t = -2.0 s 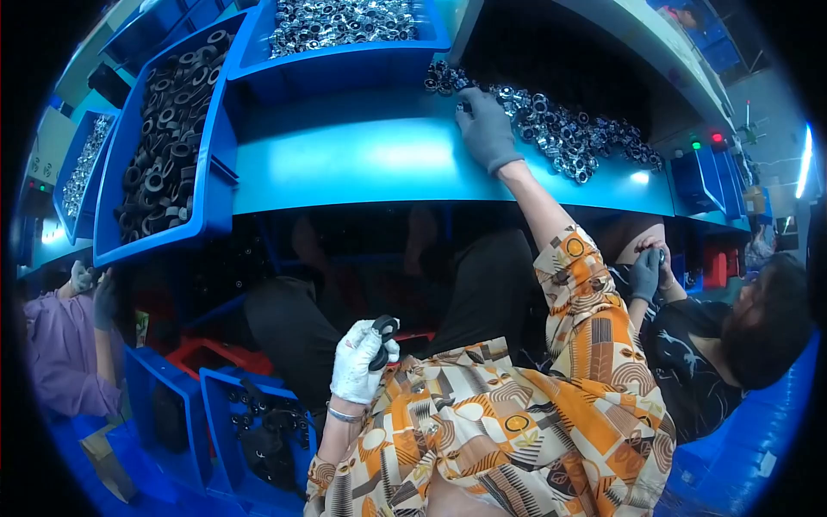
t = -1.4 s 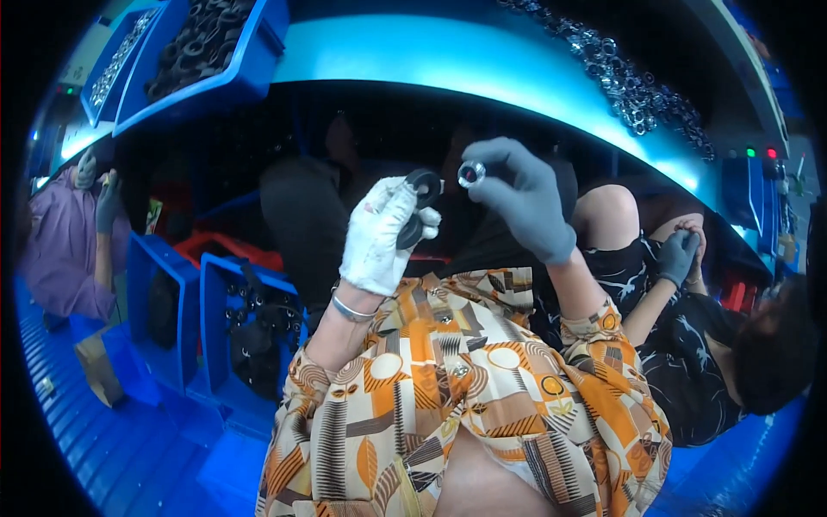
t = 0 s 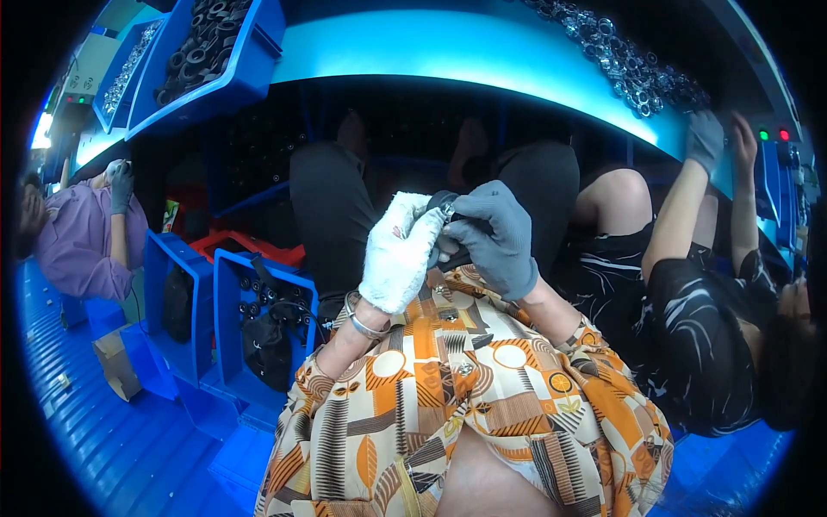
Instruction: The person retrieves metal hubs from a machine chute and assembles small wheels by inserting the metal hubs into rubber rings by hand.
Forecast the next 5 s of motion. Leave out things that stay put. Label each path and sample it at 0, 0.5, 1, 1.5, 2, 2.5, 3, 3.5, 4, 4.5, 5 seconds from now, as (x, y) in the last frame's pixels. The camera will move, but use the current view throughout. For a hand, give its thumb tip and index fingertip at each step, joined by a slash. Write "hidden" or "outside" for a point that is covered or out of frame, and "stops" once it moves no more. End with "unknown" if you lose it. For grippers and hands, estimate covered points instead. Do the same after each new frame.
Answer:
black rubber ring: (441, 203) (436, 210) (437, 217) (422, 212) (416, 217) (428, 236) (418, 240) (424, 246) (420, 243) (420, 244) (422, 142)
shiny metal hub: (447, 211) (444, 219) (437, 223) (427, 222) (418, 221) (420, 228) (422, 236) (424, 245) (419, 242) (420, 243) (422, 142)
black rubber ring: (432, 256) hidden hidden hidden hidden hidden hidden (399, 273) (396, 270) (396, 274) (410, 250)
left hand: (440, 218)/(442, 211) (440, 224)/(443, 211) (434, 237)/(430, 204) (415, 222)/(414, 200) (417, 226)/(414, 210) (418, 246)/(419, 228) (418, 245)/(415, 228) (413, 239)/(416, 220) (407, 234)/(411, 216) (404, 233)/(415, 220) (397, 246)/(408, 227)
right hand: (450, 227)/(457, 210) (444, 237)/(449, 217) (442, 231)/(434, 210) (423, 218)/(421, 209) (426, 224)/(421, 204) (433, 245)/(431, 231) (430, 251)/(421, 236) (420, 274)/(412, 231) (409, 273)/(416, 232) (415, 270)/(411, 230) (434, 175)/(451, 122)

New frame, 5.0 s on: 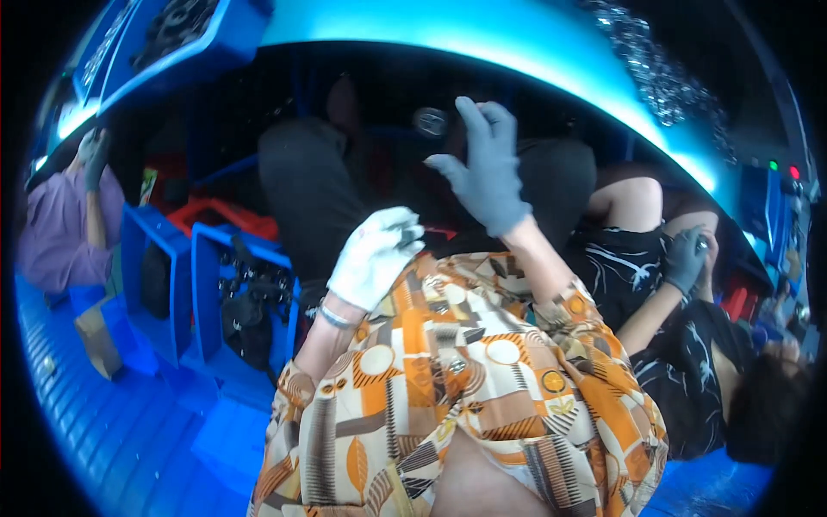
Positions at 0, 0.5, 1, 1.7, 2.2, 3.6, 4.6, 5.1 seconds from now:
black rubber ring: (407, 238) (402, 226) (391, 225) (390, 214) (427, 207) (421, 257) (405, 241) (404, 246)
shiny metal hub: hidden hidden (582, 9) (555, 22) (457, 207) hidden (411, 244) (416, 243)
left hand: (393, 234)/(406, 212) (396, 219)/(403, 212) (378, 218)/(393, 209) (377, 213)/(383, 207) (415, 216)/(420, 203) (415, 270)/(420, 249) (409, 251)/(405, 233) (403, 243)/(403, 231)
right hand: (440, 159)/(465, 104) (571, 57)/(584, 36) (577, 15)/(592, 8) (569, 25)/(553, 17) (458, 223)/(459, 191) (424, 267)/(428, 247) (421, 254)/(417, 232) (415, 249)/(411, 234)

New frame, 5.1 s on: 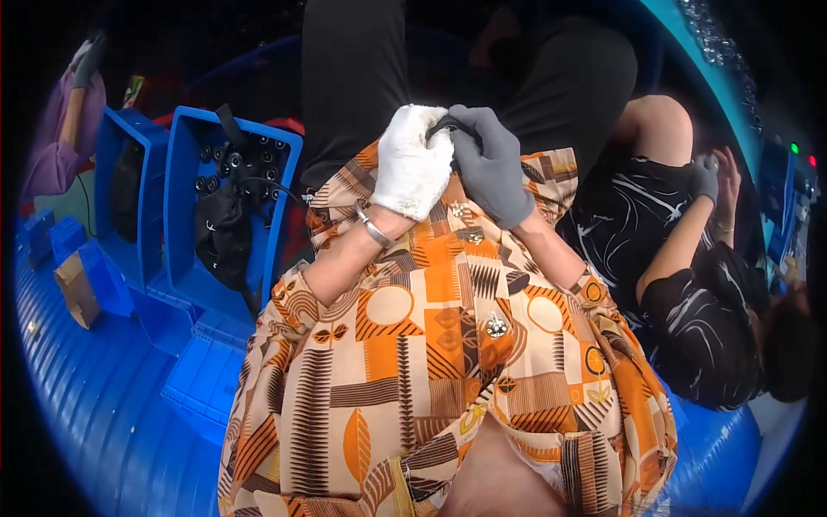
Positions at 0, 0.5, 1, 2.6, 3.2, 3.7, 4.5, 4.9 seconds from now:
black rubber ring: (442, 125) (465, 121) (470, 121) hidden hidden hidden hidden hidden
left hand: (440, 121)/(442, 108) (447, 115)/(455, 100) (454, 108)/(466, 99) (473, 127)/(483, 109) (552, 64)/(560, 43) (520, 75)/(520, 67) (516, 93)/(509, 93) (516, 97)/(509, 96)
right hand: (456, 129)/(453, 111) (450, 150)/(453, 103) (453, 149)/(465, 107) (537, 32)/outside unknown

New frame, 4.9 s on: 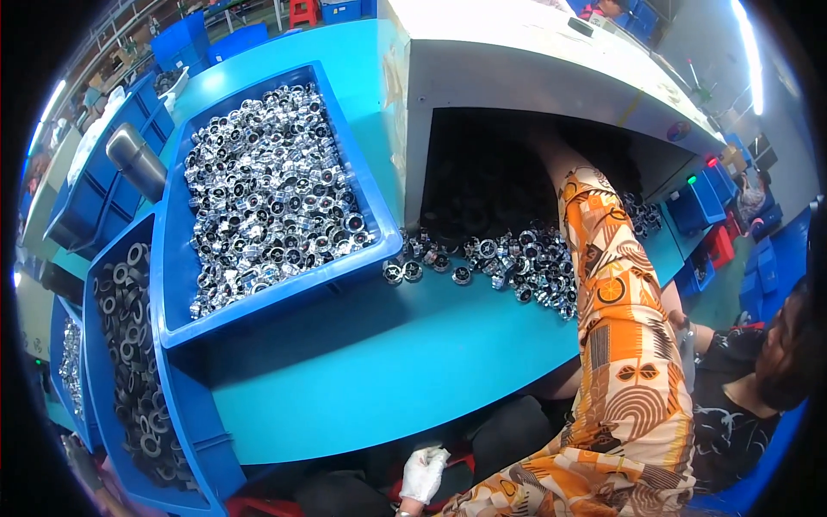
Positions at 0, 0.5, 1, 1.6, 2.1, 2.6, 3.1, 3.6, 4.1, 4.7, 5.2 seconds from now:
bunch of black rubber rings: hidden hidden (528, 168) (503, 424) outside outside outside outside outside outside outside
black rubber ring: hidden hidden hidden hidden hidden hidden hidden hidden hidden (432, 515) (463, 513)
left hand: (445, 454)/(442, 448) (440, 453)/(436, 445) (453, 470)/(455, 452) (392, 510)/(428, 493) outside/(464, 495) outside/(464, 507) (440, 512)/(454, 494) (433, 506)/(452, 491) (428, 513)/(443, 495) outside/(410, 502) outside/(443, 507)
right hand: (506, 110)/(510, 100) (509, 100)/(513, 93) (527, 161)/(539, 160) outside outside (463, 512)/(465, 505) outside outside outside outside/(445, 509) outside/(459, 505)

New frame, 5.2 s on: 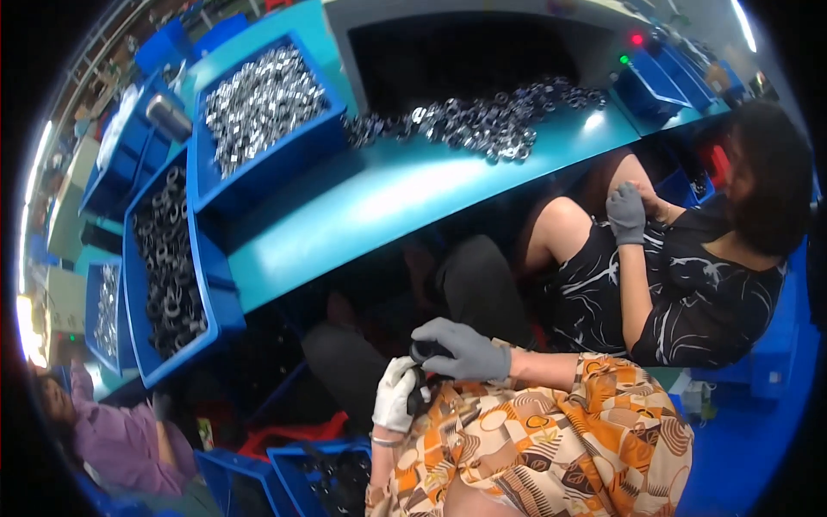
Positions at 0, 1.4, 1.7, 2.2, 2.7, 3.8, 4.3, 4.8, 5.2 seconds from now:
black rubber ring: (425, 352) (419, 377) (409, 370) (398, 365) (407, 383) (417, 384) stops
shiny metal hub: hidden (404, 134) (399, 175) (402, 337) (417, 384) (422, 384) (423, 388) (421, 384) (420, 382)
left hand: (412, 373)/(415, 362) (409, 375)/(426, 379) (397, 367)/(414, 370) (398, 368)/(403, 372) (418, 385)/(417, 377) (429, 394)/(413, 383) (428, 398)/(407, 384) (420, 388)/(408, 382) (422, 389)/(410, 377)
right hand: (429, 364)/(419, 339) (401, 153)/(407, 145) (392, 184)/(399, 178) (406, 330)/(394, 339) (424, 395)/(407, 381) (430, 388)/(409, 368) (429, 395)/(411, 380) (418, 383)/(408, 375) (424, 382)/(412, 374)

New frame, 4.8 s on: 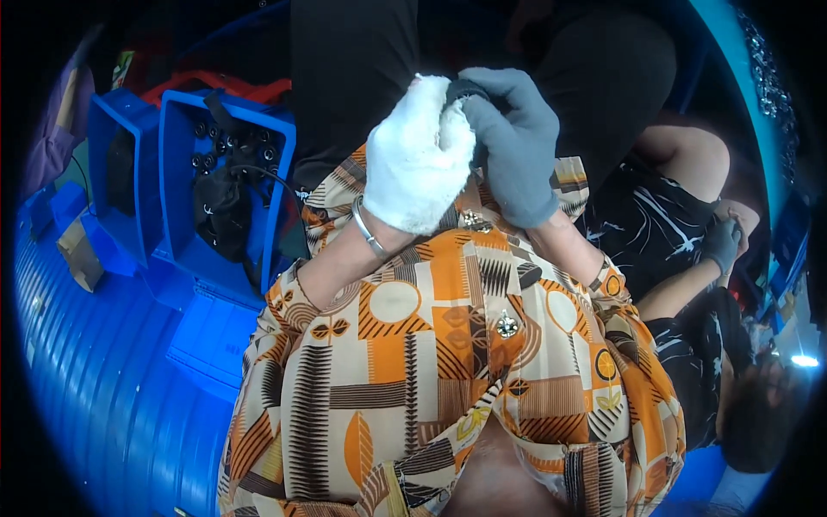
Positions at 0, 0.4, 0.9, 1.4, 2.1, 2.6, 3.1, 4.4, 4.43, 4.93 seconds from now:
bunch of black rubber rings: hidden hidden hidden hidden (435, 191) (429, 188) (420, 186) (430, 163) (431, 161) (452, 170)
black rubber ring: (465, 94) (465, 103) (471, 111) (476, 127) (479, 155) (478, 145) (467, 138) (530, 96) (533, 92) hidden
shiny metal hub: (471, 114) (466, 108) (473, 117) (481, 131) (477, 154) (477, 143) (467, 137) (533, 98) (535, 95) hidden
left hand: (461, 117)/(452, 93) (461, 120)/(456, 89) (467, 126)/(464, 113) (473, 136)/(469, 124) (456, 138)/(472, 147) (451, 133)/(465, 145) (455, 131)/(466, 140) (434, 114)/(460, 112) (438, 118)/(461, 114) (455, 134)/(478, 124)
right hand: (469, 109)/(463, 84) (475, 114)/(466, 89) (483, 119)/(475, 95) (485, 143)/(477, 109) (458, 191)/(468, 136) (453, 187)/(472, 126) (448, 177)/(458, 119) (570, 91)/(494, 89) (579, 92)/(500, 85) (587, 17)/outside

